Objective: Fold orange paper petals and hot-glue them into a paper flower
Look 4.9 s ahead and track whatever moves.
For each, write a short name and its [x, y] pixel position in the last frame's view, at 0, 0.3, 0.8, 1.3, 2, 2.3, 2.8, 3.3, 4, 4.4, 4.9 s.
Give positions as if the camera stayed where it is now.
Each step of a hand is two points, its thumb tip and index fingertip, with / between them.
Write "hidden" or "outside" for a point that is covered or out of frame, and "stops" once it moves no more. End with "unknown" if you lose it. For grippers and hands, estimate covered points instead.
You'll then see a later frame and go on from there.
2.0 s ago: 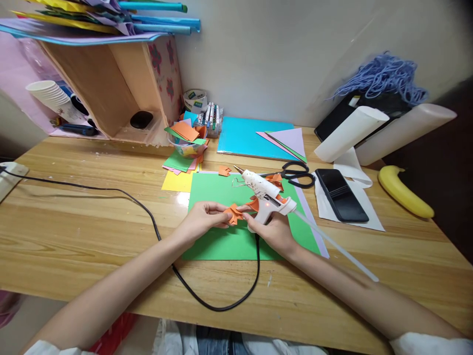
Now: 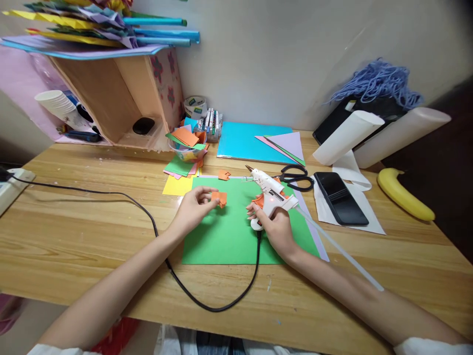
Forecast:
white hot glue gun: [273, 193] [289, 184] [309, 176] [293, 182] [267, 192] [266, 195] [260, 210] [259, 210] [259, 209] [259, 208] [265, 200]
orange paper petal: [220, 198] [213, 182] stops
orange paper petal: [273, 182] [274, 181] [276, 181] [242, 193] [217, 213] [215, 208] [216, 209] [216, 209] [216, 208] [215, 207] [213, 200]
left hand: [222, 200]/[217, 193] [214, 181]/[206, 174] [267, 185]/[267, 179] [230, 198]/[234, 197] [217, 212]/[225, 202] [215, 200]/[219, 202] [217, 201]/[214, 206] [217, 202]/[215, 206] [216, 200]/[214, 204] [216, 200]/[212, 204] [212, 196]/[213, 193]
right hand: [253, 205]/[251, 204] [270, 192]/[265, 198] [290, 183]/[283, 190] [277, 192]/[269, 204] [254, 203]/[250, 208] [253, 208]/[248, 207] [249, 223]/[252, 229] [251, 223]/[254, 230] [251, 221]/[252, 225] [252, 220]/[255, 230] [254, 213]/[253, 216]

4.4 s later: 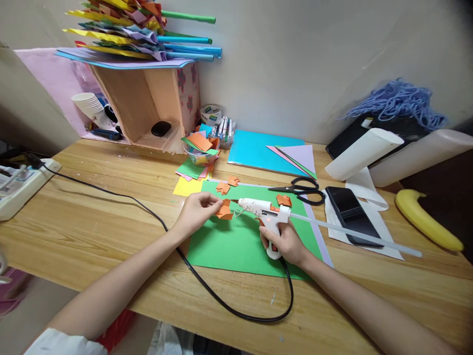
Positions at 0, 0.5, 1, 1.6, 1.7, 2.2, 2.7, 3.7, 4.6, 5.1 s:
white hot glue gun: [268, 216] [275, 209] [277, 207] [277, 206] [277, 206] [276, 205] [271, 214] [265, 219] stops
left hand: [225, 203]/[221, 207] [222, 199]/[223, 197] [222, 199]/[224, 195] [227, 203]/[225, 201] [227, 203]/[223, 200] [222, 200]/[219, 201] [218, 198]/[214, 203] [219, 199]/[215, 204] stops
right hand: [260, 228]/[263, 238] [263, 220]/[261, 224] [265, 218]/[262, 221] [265, 218]/[263, 220] [265, 217]/[262, 221] [265, 216]/[261, 218] [259, 226]/[257, 230] [257, 232]/[260, 235] [256, 230]/[258, 233] [256, 228]/[263, 240]

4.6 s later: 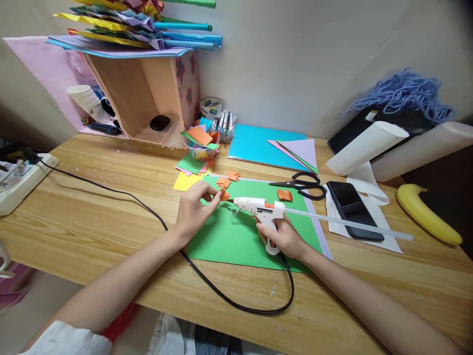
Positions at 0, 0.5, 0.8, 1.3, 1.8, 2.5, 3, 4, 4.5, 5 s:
white hot glue gun: [264, 212] [266, 210] [268, 208] [278, 197] [277, 201] [278, 202] [277, 203] [288, 197] [327, 176] [307, 182]
orange paper petal: [225, 196] [225, 197] [225, 197] [233, 200] [246, 216] [246, 221] [243, 221] [240, 215] [231, 192] [231, 192]
left hand: [220, 194]/[217, 199] [221, 195]/[218, 201] [221, 195]/[219, 201] [231, 197]/[226, 199] [245, 215]/[238, 212] [251, 227]/[243, 214] [250, 227]/[244, 214] [244, 218]/[239, 205] [231, 202]/[225, 184] [228, 203]/[230, 195]
right hand: [257, 224]/[259, 227] [257, 223]/[264, 234] [257, 221]/[262, 230] [257, 210]/[259, 205] [251, 216]/[259, 206] [252, 215]/[261, 207] [251, 218]/[258, 208] [270, 203]/[270, 201] [295, 184]/[303, 190] [282, 194]/[289, 194]

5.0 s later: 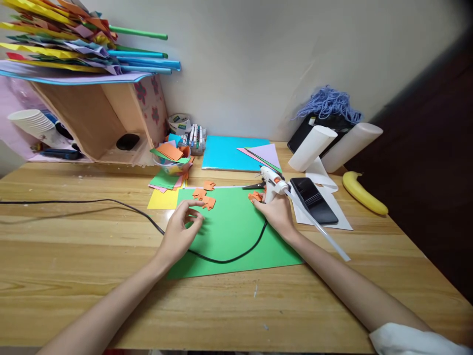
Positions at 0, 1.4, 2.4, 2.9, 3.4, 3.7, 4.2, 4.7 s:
white hot glue gun: [272, 183] [240, 212] [238, 216] [238, 215] [238, 214] [240, 212] [244, 204] [244, 203]
orange paper petal: [255, 198] [197, 216] [200, 221] stops
left hand: [203, 216]/[205, 207] [195, 209]/[195, 211] [199, 214]/[197, 216] [198, 214]/[196, 216] [197, 213]/[195, 215] [197, 210]/[195, 211] [202, 211]/[203, 207] [199, 211]/[202, 212]
right hand: [254, 198]/[260, 196] [230, 226]/[228, 228] [232, 230]/[236, 236] [232, 230]/[233, 232] [232, 227]/[235, 232] [232, 224]/[233, 228] [234, 215]/[231, 217] [235, 214]/[232, 219]

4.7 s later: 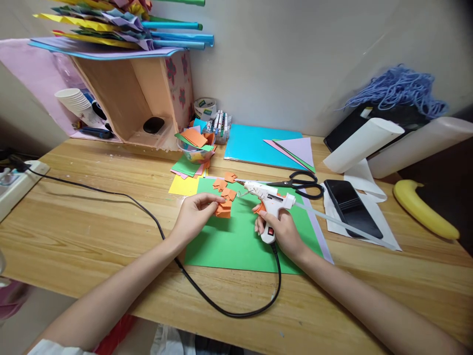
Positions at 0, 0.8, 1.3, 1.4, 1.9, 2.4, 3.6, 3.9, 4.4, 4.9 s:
white hot glue gun: [271, 199] [271, 198] [263, 204] [262, 205] [263, 203] [264, 205] [265, 204] [270, 202] [261, 218] [260, 218]
orange paper petal: [223, 209] [228, 216] [238, 229] [239, 230] [237, 224] [236, 219] [238, 232] [231, 222] [219, 209] [219, 209]
left hand: [221, 202]/[223, 203] [232, 210]/[226, 202] [242, 227]/[234, 213] [243, 228]/[236, 214] [238, 219]/[233, 210] [236, 214]/[240, 206] [244, 225]/[241, 229] [234, 214]/[230, 219] [219, 203]/[217, 207] [220, 203]/[218, 208]
right hand: [259, 210]/[254, 214] [253, 212]/[254, 209] [243, 225]/[248, 213] [241, 227]/[247, 215] [245, 220]/[248, 212] [242, 226]/[249, 213] [244, 222]/[248, 212] [254, 213]/[252, 209] [250, 228]/[250, 233] [252, 229]/[248, 225]

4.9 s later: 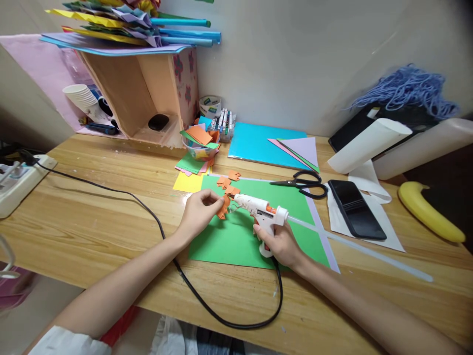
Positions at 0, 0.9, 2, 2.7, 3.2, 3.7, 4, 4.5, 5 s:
white hot glue gun: [264, 215] [263, 214] [151, 161] [105, 163] stops
orange paper petal: [223, 206] [222, 205] [104, 221] [77, 233] [140, 195] [234, 200] [237, 209] stops
left hand: [224, 200]/[222, 205] [223, 199]/[220, 204] [101, 210]/[110, 215] [70, 224]/[85, 230] [136, 187]/[143, 192] [237, 190]/[233, 198] [240, 197]/[237, 204] [246, 208]/[244, 209] [246, 209]/[242, 210]
right hand: [256, 226]/[251, 222] [255, 226]/[251, 223] [148, 173]/[149, 178] [99, 179]/[114, 169] [146, 174]/[144, 174] [248, 199]/[244, 200] [243, 203]/[241, 206] [253, 206]/[245, 203] [253, 210]/[241, 205]

